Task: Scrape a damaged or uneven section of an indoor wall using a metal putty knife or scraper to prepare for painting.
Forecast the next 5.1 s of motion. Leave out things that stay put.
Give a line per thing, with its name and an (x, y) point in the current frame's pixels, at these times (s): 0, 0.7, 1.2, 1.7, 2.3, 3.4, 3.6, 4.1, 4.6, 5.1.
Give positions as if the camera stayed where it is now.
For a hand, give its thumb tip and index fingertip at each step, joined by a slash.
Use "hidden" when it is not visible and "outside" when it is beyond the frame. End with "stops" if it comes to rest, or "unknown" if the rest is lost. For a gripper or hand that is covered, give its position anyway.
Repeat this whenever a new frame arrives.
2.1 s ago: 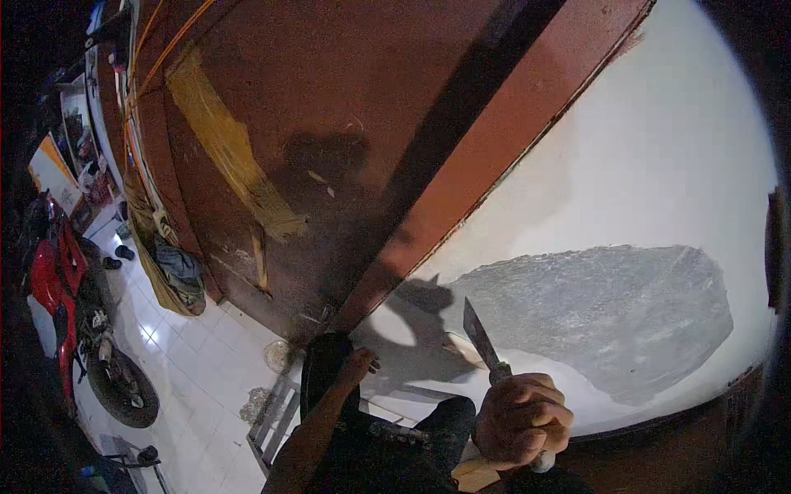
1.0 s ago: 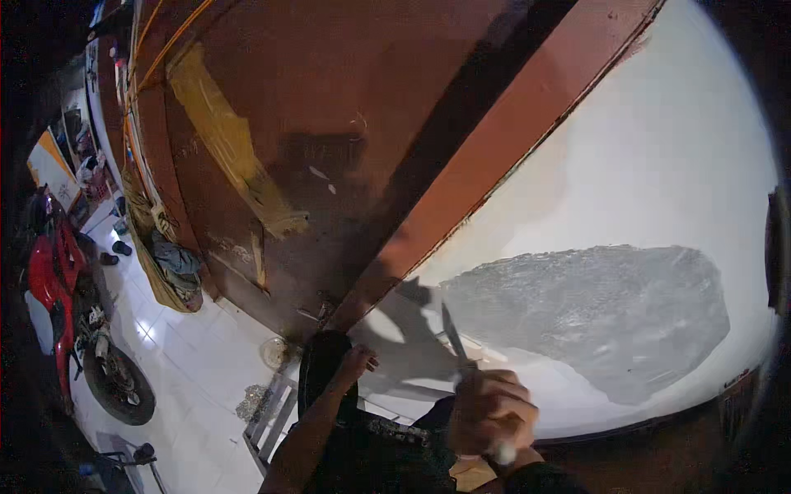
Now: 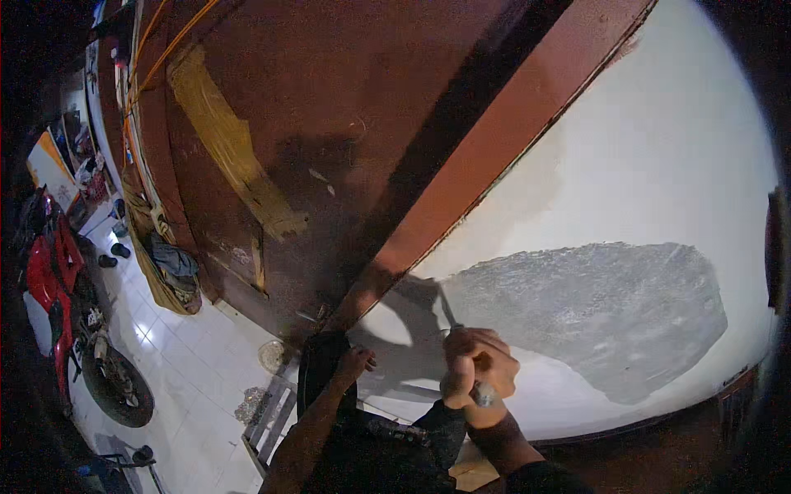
metal putty knife with green handle: (456, 327) (449, 326) (445, 330) (446, 360) (433, 335) (448, 355) (441, 329) (472, 348) (453, 326) (464, 359)
right hand: (467, 355)/(470, 363) (448, 348)/(449, 349) (452, 355)/(454, 355) (441, 411)/(452, 395) (426, 383)/(431, 379) (445, 392)/(453, 398) (438, 365)/(448, 375) (466, 389)/(472, 393) (458, 376)/(465, 362) (454, 382)/(453, 368)

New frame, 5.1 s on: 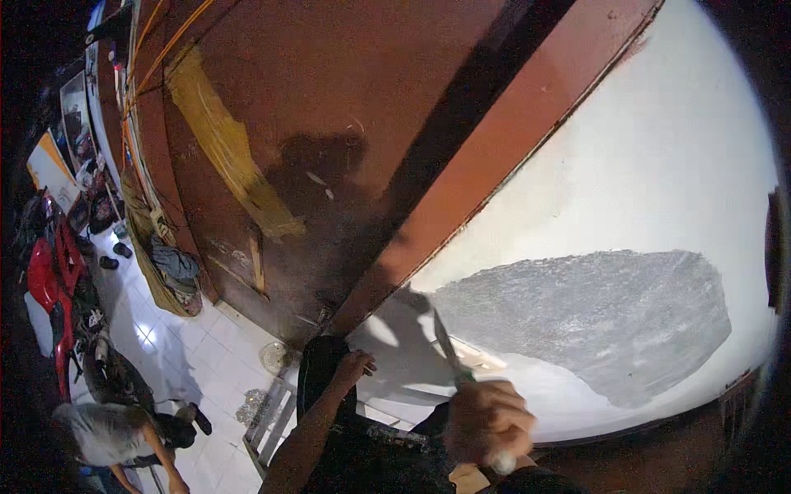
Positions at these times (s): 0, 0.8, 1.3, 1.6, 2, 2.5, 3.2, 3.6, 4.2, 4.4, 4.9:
metal putty knife with green handle: (460, 370) (448, 333) (456, 364) (445, 356) (460, 364) (415, 344) (438, 352) (437, 368) (383, 376) (393, 346) (407, 326)
right hand: (450, 394)/(449, 379) (451, 385)/(452, 377) (449, 424)/(459, 413) (440, 421)/(455, 414) (438, 402)/(446, 397) (406, 394)/(408, 378) (427, 402)/(431, 386) (422, 406)/(433, 401) (356, 443)/(339, 435) (379, 410)/(366, 405) (388, 390)/(387, 379)

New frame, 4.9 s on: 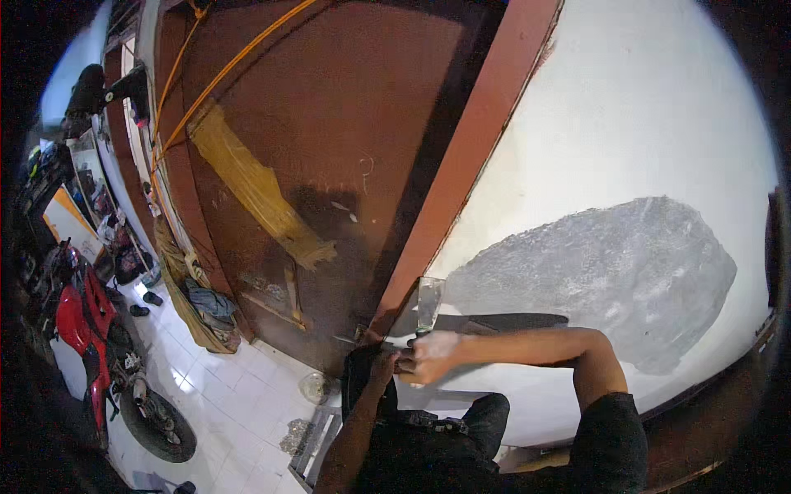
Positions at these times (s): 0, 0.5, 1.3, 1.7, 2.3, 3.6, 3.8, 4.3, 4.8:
metal putty knife with green handle: (425, 320) (403, 355) (400, 368) (410, 360) (416, 348) (422, 324) (423, 361) (416, 327) (406, 359)
left hand: (399, 352)/(401, 352) (388, 354)/(392, 357) (386, 361)/(384, 361) (386, 356)/(391, 360) (388, 355)/(394, 359) (391, 360)/(396, 362) (394, 352)/(402, 354) (389, 364)/(387, 360) (385, 358)/(391, 360)
right hand: (418, 379)/(415, 370) (405, 385)/(395, 378) (407, 404)/(399, 399) (406, 394)/(399, 392) (411, 401)/(400, 394) (427, 388)/(421, 382) (417, 405)/(410, 400) (410, 380)/(404, 375) (409, 383)/(393, 390)

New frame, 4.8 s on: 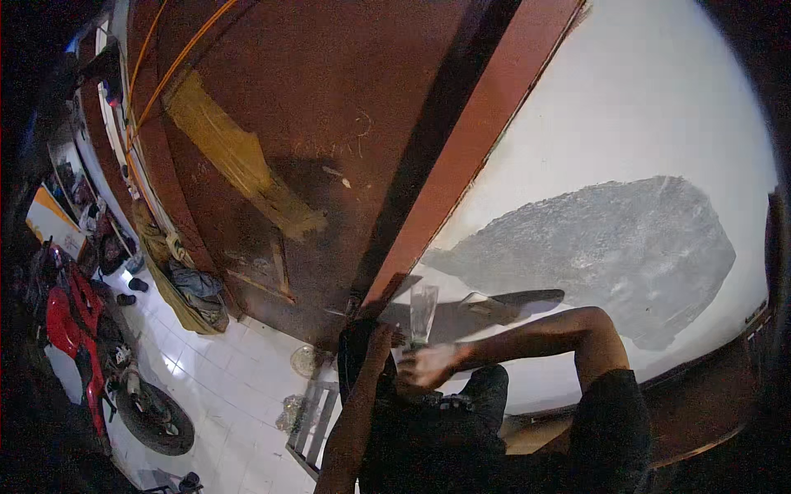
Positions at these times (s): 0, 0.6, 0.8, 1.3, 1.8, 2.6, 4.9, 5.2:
metal putty knife with green handle: (420, 331) (437, 296) (436, 311) (444, 285) (430, 335) (429, 315) (428, 325) (437, 287)
left hand: (393, 329)/(399, 331) (398, 330)/(404, 331) (396, 329)/(403, 333) (396, 325)/(404, 330) (397, 323)/(403, 328) (397, 327)/(404, 331) (310, 465)/(319, 468) (311, 456)/(326, 456)
right hand: (423, 355)/(407, 363) (424, 352)/(410, 340) (432, 370)/(425, 360) (431, 348)/(425, 341) (438, 386)/(421, 387) (425, 376)/(425, 361) (431, 364)/(417, 357) (433, 348)/(423, 339)

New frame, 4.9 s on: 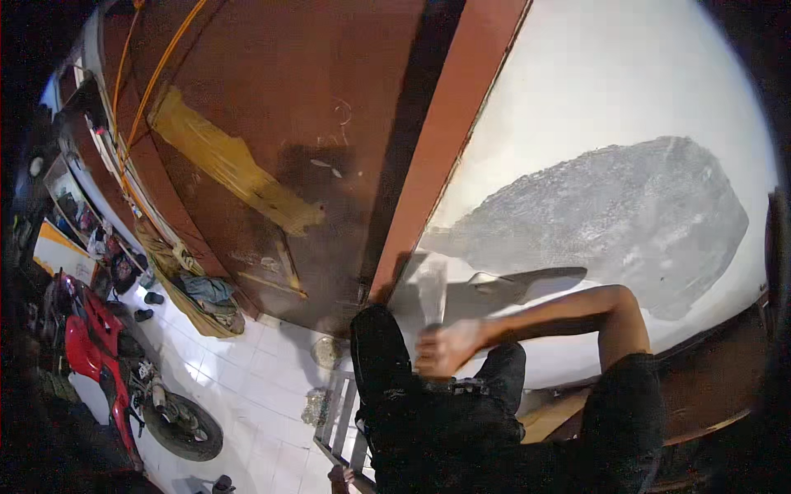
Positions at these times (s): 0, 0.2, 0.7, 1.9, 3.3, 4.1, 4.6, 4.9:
metal putty knife with green handle: (434, 311) (439, 271) (439, 314) (448, 271) (445, 281) (445, 270) (437, 301) (433, 295)
left hand: (333, 458)/(343, 460) (333, 449)/(348, 447) (326, 446)/(334, 449) (328, 435)/(338, 436) (332, 427)/(342, 429) stops
right hand: (440, 351)/(425, 345) (440, 335)/(429, 326) (446, 351)/(436, 348) (438, 333)/(433, 328) (444, 338)/(447, 328) (441, 317)/(434, 312) (429, 340)/(428, 332) (431, 337)/(417, 332)

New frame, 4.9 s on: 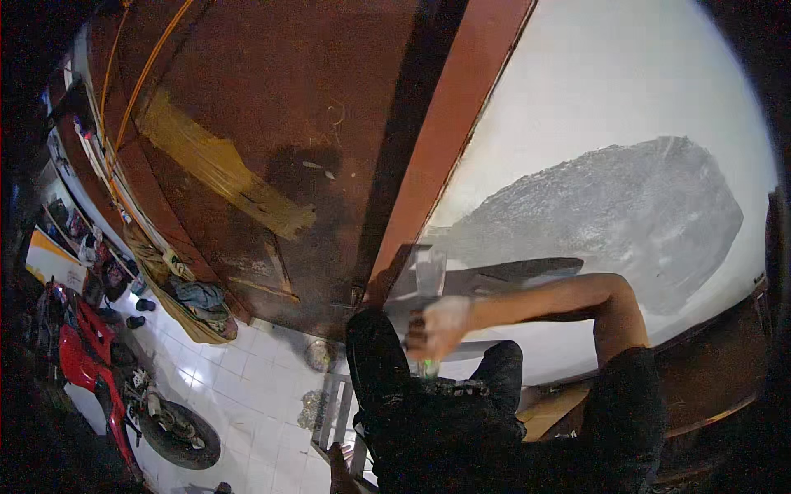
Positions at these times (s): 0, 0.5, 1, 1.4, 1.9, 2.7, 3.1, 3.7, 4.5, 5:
metal putty knife with green handle: (429, 298) (431, 272) (415, 293) (413, 311) (427, 268) (418, 276) (421, 288) (424, 268) (419, 310) (426, 262)
right hand: (428, 341)/(413, 336) (425, 323)/(413, 320) (409, 333)/(392, 327) (406, 326)/(395, 322) (415, 312)/(402, 312) (399, 326)/(406, 316) (405, 331)/(405, 321) (412, 315)/(402, 306) (409, 339)/(404, 332) (415, 302)/(408, 297)

